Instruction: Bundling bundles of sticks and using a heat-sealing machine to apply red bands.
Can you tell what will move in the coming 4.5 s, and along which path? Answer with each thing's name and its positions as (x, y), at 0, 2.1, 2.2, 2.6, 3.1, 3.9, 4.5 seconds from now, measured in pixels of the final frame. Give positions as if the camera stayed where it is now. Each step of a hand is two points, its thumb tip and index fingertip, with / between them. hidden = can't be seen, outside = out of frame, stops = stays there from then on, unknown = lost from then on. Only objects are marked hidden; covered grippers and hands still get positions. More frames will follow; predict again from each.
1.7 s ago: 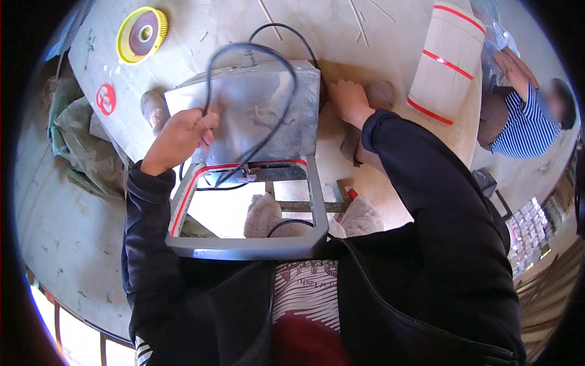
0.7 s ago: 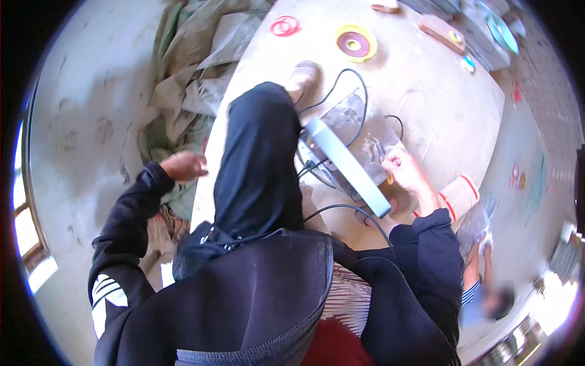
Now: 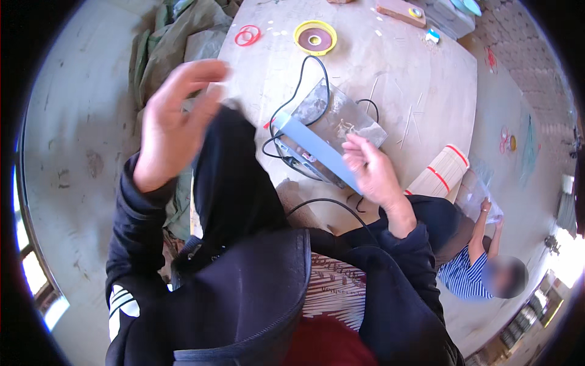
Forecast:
left hand: (222, 103)/(225, 76) (323, 175)/(332, 161) (323, 173)/(332, 159) (322, 164)/(331, 152) (318, 163)/(329, 150) (304, 167)/(332, 143) (303, 47)/(298, 49)
right hand: (345, 157)/(350, 138) (328, 183)/(333, 168) (327, 182)/(333, 167) (325, 181)/(327, 166) (323, 178)/(324, 165) (317, 177)/(319, 164) (324, 171)/(322, 149)

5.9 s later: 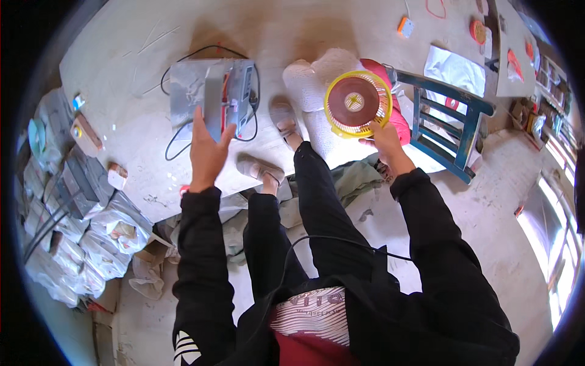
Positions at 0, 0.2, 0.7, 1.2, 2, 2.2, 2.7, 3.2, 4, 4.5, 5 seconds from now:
yellow basket with tape roll: (357, 103) (383, 104) (400, 86) stops
left hand: (231, 127)/(203, 108) (230, 104)/(211, 97) (218, 107)/(200, 102) (215, 97)/(198, 93) (209, 99)/(188, 97) (209, 101)/(189, 99) (216, 103)/(199, 99) (206, 107)/(190, 105) (194, 112)/(176, 113) (196, 105)/(176, 106) (207, 93)/(184, 96)
right hand: (370, 122)/(365, 119) (386, 122)/(381, 120) (462, 134)/(485, 135) (462, 128)/(472, 138) (456, 131)/(462, 132) (460, 127)/(465, 127) (473, 97)/(480, 92) (477, 91)/(477, 83) unknown

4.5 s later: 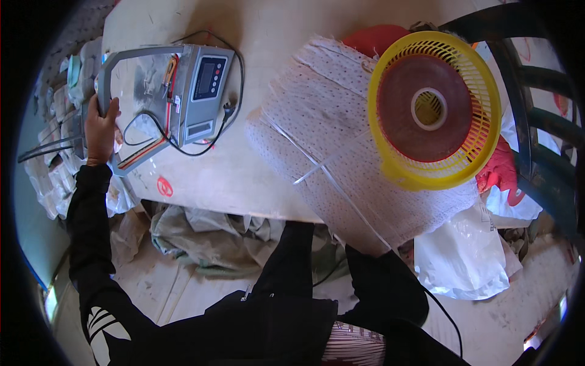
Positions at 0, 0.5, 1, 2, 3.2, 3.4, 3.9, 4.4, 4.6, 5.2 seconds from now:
left hand: (116, 96)/(108, 93) (129, 83)/(115, 84) (136, 111)/(113, 98) (131, 112)/(101, 98) (336, 270)/(344, 253) (326, 288)/(337, 273) (324, 274)/(333, 267) (403, 236)/(416, 221) (401, 227)/(423, 215) (400, 230)/(420, 215)

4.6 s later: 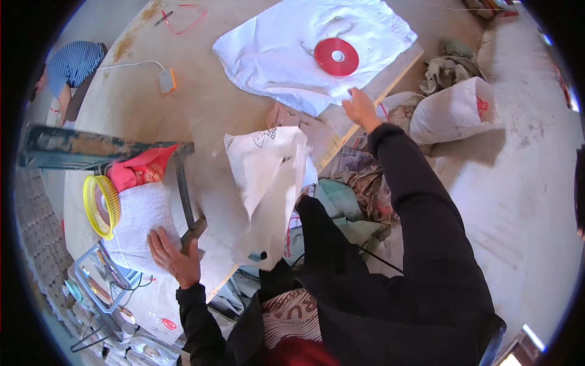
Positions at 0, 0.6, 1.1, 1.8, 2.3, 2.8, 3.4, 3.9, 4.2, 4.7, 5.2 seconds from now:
yellow basket with tape roll: (101, 207) (101, 207) (101, 207) (101, 207) (101, 207) (96, 210) (114, 216) stops
red tape roll: (336, 57) (335, 66) (256, 102) (112, 269) (139, 237) (135, 228) (124, 229) stops
left hand: (194, 240)/(160, 229) (200, 241)/(161, 230) (202, 240)/(165, 226) (209, 317)/(201, 309) (167, 295)/(164, 287) (99, 228)/(105, 227) (120, 236)/(125, 230) (140, 300)/(140, 301) (121, 291)/(116, 296) (161, 273)/(164, 276) (157, 266)/(155, 264)
right hand: (344, 101)/(348, 93) (332, 80)/(333, 63) (299, 134)/(270, 86) (136, 268)/(117, 269) (167, 247)/(147, 245) (156, 245)/(139, 242) (181, 249)/(165, 248) (167, 273)/(152, 271) (152, 256)/(138, 250) (151, 256)/(140, 249) (151, 252)/(139, 245)

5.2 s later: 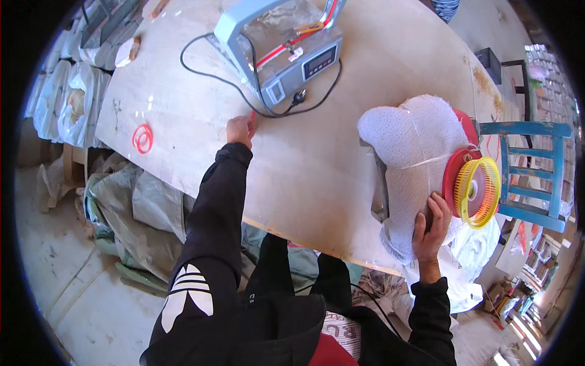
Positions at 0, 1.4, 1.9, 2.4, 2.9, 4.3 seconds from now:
grey banding machine: (283, 46) (292, 43) (286, 58) (273, 57) (249, 51) (247, 68)
black power cord: (183, 62) (254, 50) (254, 68) (221, 61) (172, 51) (172, 65)
left hand: (261, 118)/(260, 112) outside outside outside outside outside
right hand: (426, 215)/(435, 201) (363, 76)/(361, 76) (340, 46)/(333, 50) (332, 51)/(324, 53) (311, 55)/(303, 67) (302, 58)/(291, 70)

